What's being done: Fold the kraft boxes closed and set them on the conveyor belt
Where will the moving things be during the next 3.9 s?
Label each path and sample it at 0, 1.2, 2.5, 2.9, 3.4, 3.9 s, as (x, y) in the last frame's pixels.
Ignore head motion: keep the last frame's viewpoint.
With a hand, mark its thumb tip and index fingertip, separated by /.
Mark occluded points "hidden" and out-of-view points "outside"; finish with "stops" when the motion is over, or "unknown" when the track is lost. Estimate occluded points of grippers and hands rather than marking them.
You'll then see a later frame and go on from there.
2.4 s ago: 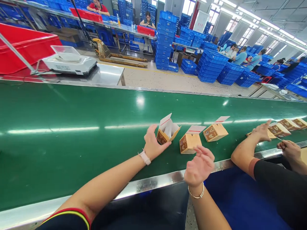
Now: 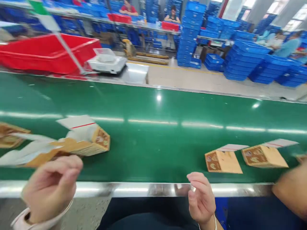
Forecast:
kraft box with white flap: (90, 140) (173, 153) (200, 160) (207, 159) (215, 157) (218, 157)
right hand: (191, 189)/(190, 182) (176, 160)/(177, 146) (206, 161)/(207, 161) (204, 157)/(202, 153) (216, 155)/(214, 158) (219, 155)/(220, 147)

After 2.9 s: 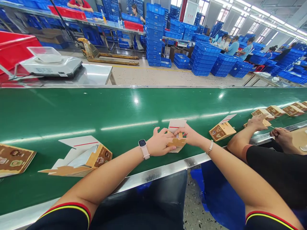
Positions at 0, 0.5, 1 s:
kraft box with white flap: (177, 141) (183, 137) (188, 138)
left hand: (175, 147)/(178, 144) (181, 137)/(179, 132) (186, 134)/(186, 129)
right hand: (176, 140)/(175, 138) (184, 136)/(185, 139) (189, 136)/(190, 130)

